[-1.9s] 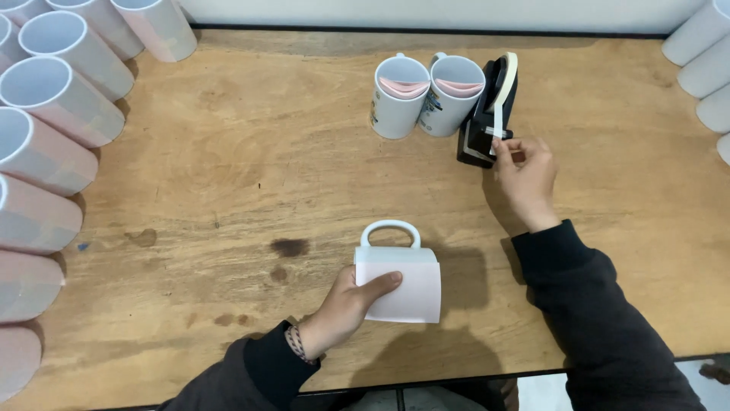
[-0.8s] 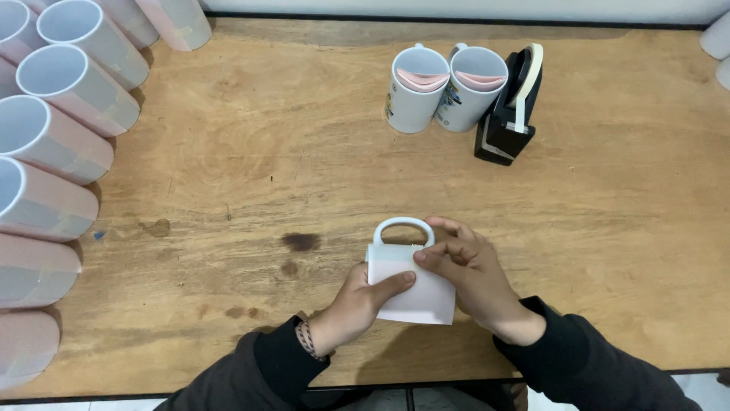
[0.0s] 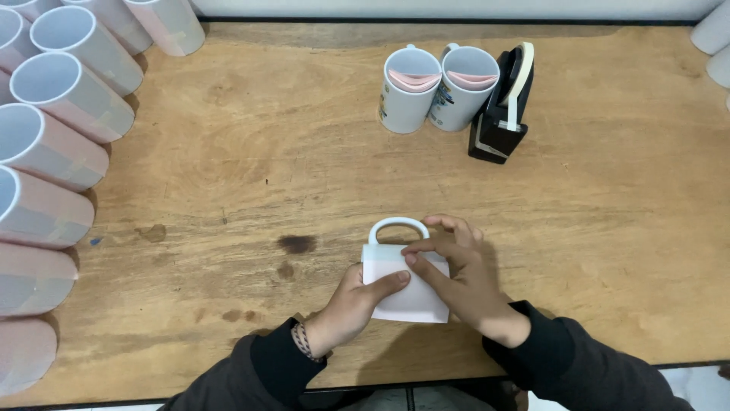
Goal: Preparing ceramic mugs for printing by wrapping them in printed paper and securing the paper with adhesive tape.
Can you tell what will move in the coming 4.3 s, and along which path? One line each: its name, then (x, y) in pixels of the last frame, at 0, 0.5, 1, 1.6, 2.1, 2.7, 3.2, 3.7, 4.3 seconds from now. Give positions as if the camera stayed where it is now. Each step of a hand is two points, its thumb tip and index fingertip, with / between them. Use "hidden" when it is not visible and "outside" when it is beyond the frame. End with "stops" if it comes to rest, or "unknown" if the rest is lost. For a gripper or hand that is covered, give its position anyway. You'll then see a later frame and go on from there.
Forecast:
white ceramic mug: (405, 276) (406, 277) (407, 272) (408, 270) (407, 268) (428, 232) (420, 238) stops
pink transfer paper: (406, 290) (407, 290) (407, 283) (408, 279) (408, 276) (426, 242) (420, 240) (418, 246) (416, 245)
piece of adhesive tape: (407, 255) (411, 258) (413, 252) (412, 247) (410, 247) (437, 192) (430, 202) (427, 204) (424, 205)
left hand: (406, 274)/(414, 266) (404, 275)/(414, 268) (414, 288)/(417, 256) (418, 300)/(423, 266) (416, 297)/(421, 262) (439, 279)/(438, 230) (411, 273)/(400, 218) (406, 279)/(399, 240) (401, 277)/(391, 237)
right hand: (410, 259)/(404, 254) (413, 280)/(407, 254) (436, 310)/(436, 263) (435, 310)/(439, 248) (440, 311)/(437, 250) (467, 299)/(492, 202) (458, 291)/(474, 208) (462, 287)/(478, 218) (464, 288)/(477, 212)

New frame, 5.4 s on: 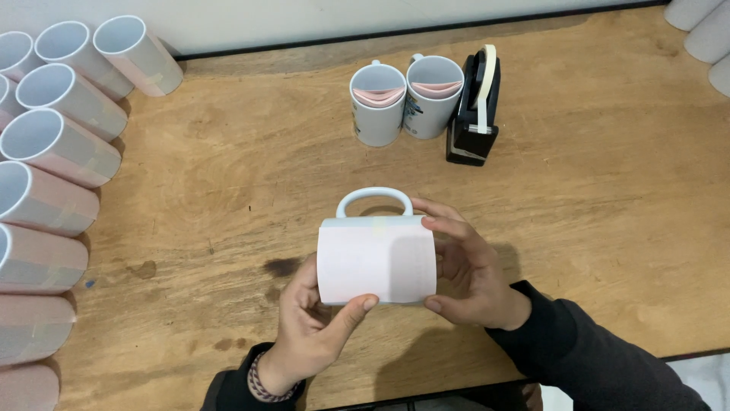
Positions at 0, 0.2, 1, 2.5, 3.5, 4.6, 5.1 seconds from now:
white ceramic mug: (376, 257) (377, 257) (365, 251) (361, 260) (350, 248) (363, 255) (360, 255)
pink transfer paper: (376, 264) (377, 264) (365, 245) (361, 255) (354, 248) (367, 254) (360, 253)
piece of adhesive tape: (380, 223) (380, 223) hidden hidden (344, 213) hidden hidden
piece of adhesive tape: hidden hidden hidden (478, 141) (385, 279) (378, 283) (367, 293)
left hand: (372, 298)/(353, 249) (372, 298)/(353, 249) (363, 277)/(349, 231) (357, 289)/(344, 237) (361, 281)/(342, 240) (369, 291)/(353, 246) (352, 292)/(342, 240)
right hand: (425, 300)/(424, 225) (426, 299)/(429, 223) (423, 276)/(408, 190) (478, 139)/(479, 149) (393, 287)/(427, 216) (385, 281)/(454, 214) (384, 303)/(422, 206)

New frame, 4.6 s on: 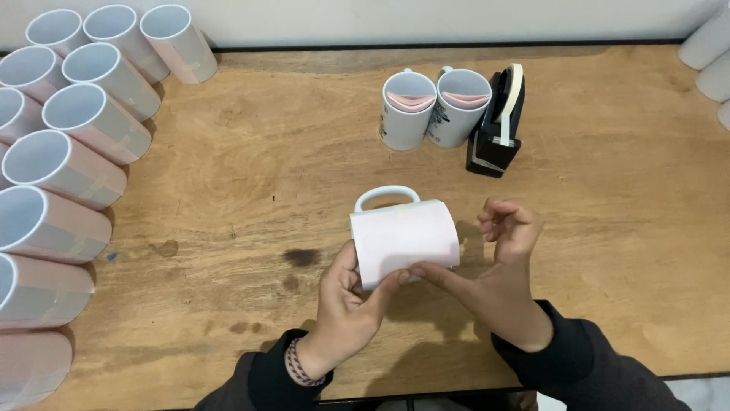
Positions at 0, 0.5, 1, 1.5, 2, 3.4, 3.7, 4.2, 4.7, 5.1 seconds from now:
white ceramic mug: (403, 242) (402, 241) (410, 258) (408, 260) (408, 258) (442, 235) (447, 238) (450, 234) (444, 230) (415, 246)
pink transfer paper: (405, 242) (402, 239) (409, 264) (407, 268) (407, 266) (439, 261) (441, 275) (444, 266) (441, 256) (425, 218)
piece of adhesive tape: (413, 272) (407, 277) (407, 302) (406, 302) (402, 301) (410, 267) (409, 264) (408, 258) (407, 253) (417, 232)
left hand: (407, 276)/(392, 233) (395, 274)/(385, 226) (393, 298)/(383, 251) (375, 303)/(377, 254) (372, 300)/(373, 245) (414, 286)/(405, 258) (414, 279)/(406, 252) (418, 281)/(408, 247) (415, 292)/(404, 243) (376, 265)/(386, 264)
right hand: (419, 270)/(492, 211) (420, 289)/(464, 199) (468, 314)/(476, 241) (469, 325)/(478, 246) (456, 320)/(478, 240) (523, 203)/(468, 201) (530, 207)/(466, 203) (529, 197)/(471, 193) (512, 186)/(452, 185) (453, 207)/(407, 231)

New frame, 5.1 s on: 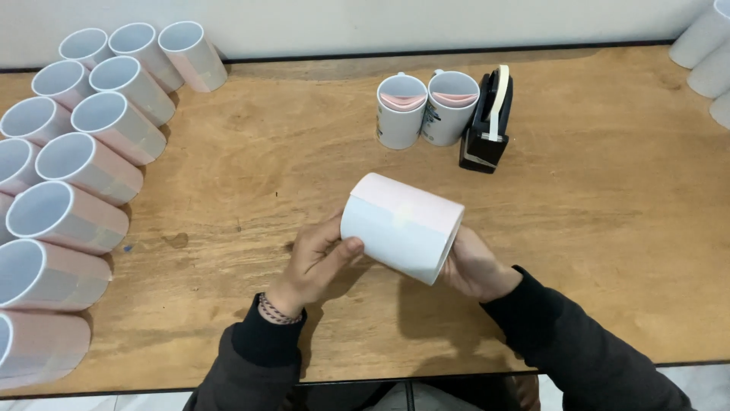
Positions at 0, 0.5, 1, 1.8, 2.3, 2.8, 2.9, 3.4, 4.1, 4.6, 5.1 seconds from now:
white ceramic mug: (401, 228) (350, 213) (367, 232) (387, 263) (396, 256) (405, 261) (406, 261) (405, 259) (406, 259) (407, 259) (413, 257)
pink transfer paper: hidden hidden (442, 99) (428, 261) (390, 238) (406, 249) (408, 251) (406, 252) (407, 253) (410, 252) (415, 251)
left hand: (363, 242)/(373, 242) (299, 201)/(333, 190) (346, 229)/(362, 211) (361, 251)/(393, 241) (373, 237)/(388, 231) (388, 248)/(397, 239) (389, 247)/(398, 239) (388, 241)/(399, 239) (389, 243)/(398, 237) (381, 244)/(359, 234) (414, 259)/(414, 239)
right hand: (438, 194)/(397, 217) (448, 144)/(433, 160) (444, 105)/(446, 103) (409, 261)/(388, 263) (416, 245)/(418, 212) (430, 276)/(432, 235) (432, 273)/(434, 233) (433, 271)/(428, 233) (438, 268)/(432, 230) stops

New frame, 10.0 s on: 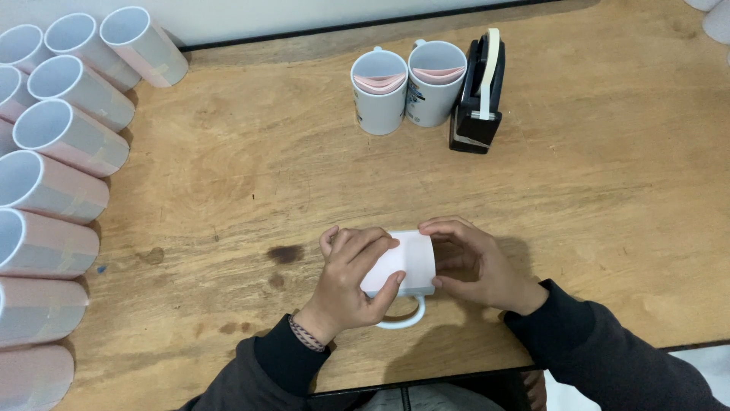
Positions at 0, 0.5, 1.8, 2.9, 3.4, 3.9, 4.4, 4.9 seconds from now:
piece of adhesive tape: hidden hidden hidden (486, 126) (487, 125) (423, 221) (395, 229) (398, 227)
right hand: (430, 282)/(422, 234) (429, 283)/(421, 233) (492, 103)/(493, 112) (484, 121)/(488, 127) (491, 128)/(494, 133) (420, 208)/(419, 216) (397, 227)/(400, 233) (394, 229)/(397, 227)

